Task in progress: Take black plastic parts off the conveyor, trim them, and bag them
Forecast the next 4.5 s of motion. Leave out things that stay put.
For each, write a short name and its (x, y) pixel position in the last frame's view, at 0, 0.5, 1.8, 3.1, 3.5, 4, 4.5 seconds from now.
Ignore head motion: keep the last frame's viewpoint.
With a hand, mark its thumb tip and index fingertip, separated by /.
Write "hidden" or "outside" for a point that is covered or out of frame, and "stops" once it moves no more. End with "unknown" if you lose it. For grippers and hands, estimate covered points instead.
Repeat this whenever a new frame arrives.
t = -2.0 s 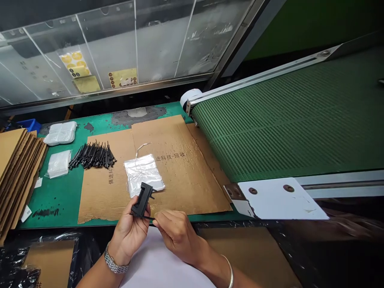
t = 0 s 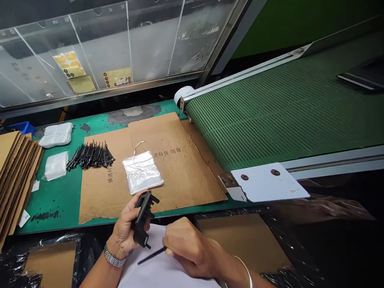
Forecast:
black plastic part: (143, 218) (146, 223) (154, 238) (158, 217) (148, 201) (150, 228) (142, 218)
thin black trimming stick: (154, 254) (149, 231) (161, 205) hidden hidden (147, 210) (151, 256)
left hand: (147, 208)/(147, 192) (151, 213)/(152, 196) (150, 222)/(154, 208) (158, 214)/(157, 192) (136, 188)/(143, 182) (144, 199)/(148, 194) (139, 194)/(143, 193)
right hand: (164, 246)/(170, 260) (160, 229)/(168, 242) (168, 207)/(178, 221) (163, 225)/(160, 219) (157, 220)/(152, 209) (157, 211)/(164, 223) (163, 249)/(173, 257)

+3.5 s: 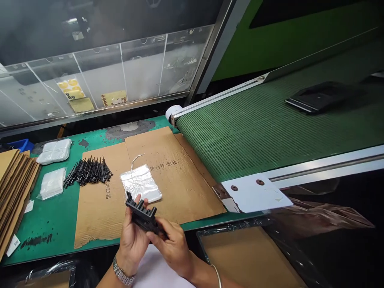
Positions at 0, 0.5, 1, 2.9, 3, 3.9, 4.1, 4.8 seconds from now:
black plastic part: (144, 217) (147, 246) (138, 235) (136, 226) (137, 223) (160, 219) stops
thin black trimming stick: hidden (142, 226) (147, 275) (182, 196) stops
left hand: (132, 203)/(139, 197) (140, 215)/(144, 209) (136, 210)/(139, 208) (135, 218)/(137, 218) (136, 220)/(137, 219) (128, 194)/(130, 194) (128, 192)/(130, 191) (132, 198)/(131, 195)
right hand: (152, 236)/(148, 225) (152, 226)/(160, 240) (159, 267)/(171, 277) (140, 242)/(136, 217) (140, 228)/(137, 210) (146, 193)/(144, 193) (137, 191)/(138, 190) (133, 181)/(134, 180)

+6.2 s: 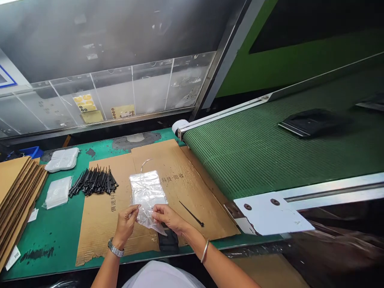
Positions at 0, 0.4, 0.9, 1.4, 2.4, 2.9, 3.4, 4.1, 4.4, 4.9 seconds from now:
black plastic part: (169, 241) (169, 241) (169, 241) (169, 241) (169, 241) (169, 241) (169, 241) (169, 241) (169, 241) (175, 235)
clear plastic bag: (150, 217) (154, 218) (154, 227) (153, 221) (172, 241) (163, 234) (157, 232) (148, 223) (143, 222) (144, 222)
left hand: (139, 210)/(142, 208) (142, 213)/(141, 211) (137, 209)/(137, 214) (125, 216)/(125, 219) (166, 223)/(165, 226) (153, 217)/(150, 224) (148, 218)/(142, 223) (135, 223)/(137, 221) (130, 221)/(133, 227) (134, 224)/(135, 219)
right hand: (151, 214)/(156, 218) (155, 215)/(159, 219) (164, 212)/(166, 217) (168, 207)/(170, 212) (161, 217)/(166, 225) (162, 219)/(175, 227) (164, 207)/(163, 209) (162, 217)/(152, 214) (162, 218)/(159, 209) (175, 244)/(174, 246)

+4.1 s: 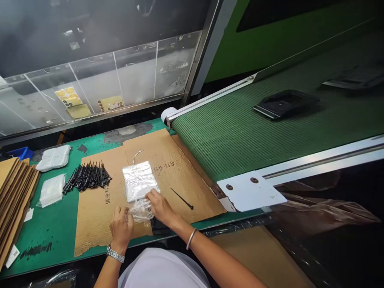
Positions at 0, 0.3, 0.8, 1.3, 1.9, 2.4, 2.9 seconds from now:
black plastic part: (160, 223) (160, 223) (165, 219) (157, 211) (154, 218) (164, 206) (160, 219)
clear plastic bag: (140, 211) (136, 210) (138, 210) (143, 216) (146, 213) (150, 201) (156, 226)
left hand: (127, 212)/(130, 210) (123, 211)/(126, 216) (128, 213)/(129, 208) (136, 217)/(140, 213) (144, 215)/(148, 211) (161, 222)/(165, 214) (136, 205)/(140, 200)
right hand: (152, 204)/(143, 202) (153, 205)/(150, 197) (166, 226)/(165, 229) (159, 214)/(157, 219) (153, 226)/(153, 203) (161, 207)/(160, 194) (158, 220)/(158, 217)

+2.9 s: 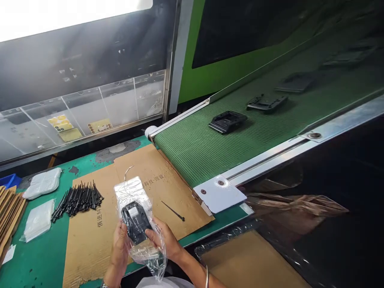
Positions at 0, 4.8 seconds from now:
black plastic part: (227, 122) (215, 123)
right hand: (143, 231)/(144, 229) (219, 120)/(221, 120)

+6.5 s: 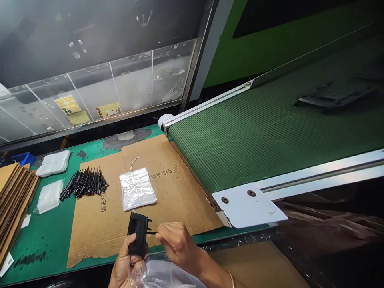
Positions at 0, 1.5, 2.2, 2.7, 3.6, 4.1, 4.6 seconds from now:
thin black trimming stick: (153, 233) (119, 253) (119, 254) (134, 233) outside (134, 264) (134, 234)
black plastic part: (139, 234) (128, 248) (127, 245) (132, 268) (125, 276) (142, 226) (129, 244)
clear plastic bag: (155, 271) (138, 287) (143, 286) (150, 276) (140, 245) (140, 246) (141, 248)
left hand: (136, 230)/(137, 248) (128, 240)/(122, 243) (127, 236)/(126, 234) (126, 261)/(133, 236) (126, 255)/(129, 242) unknown
right hand: (157, 233)/(161, 246) (132, 249)/(140, 257) (134, 250)/(141, 261) (142, 231)/(153, 248) outside (142, 239)/(152, 245) (143, 232)/(146, 247)

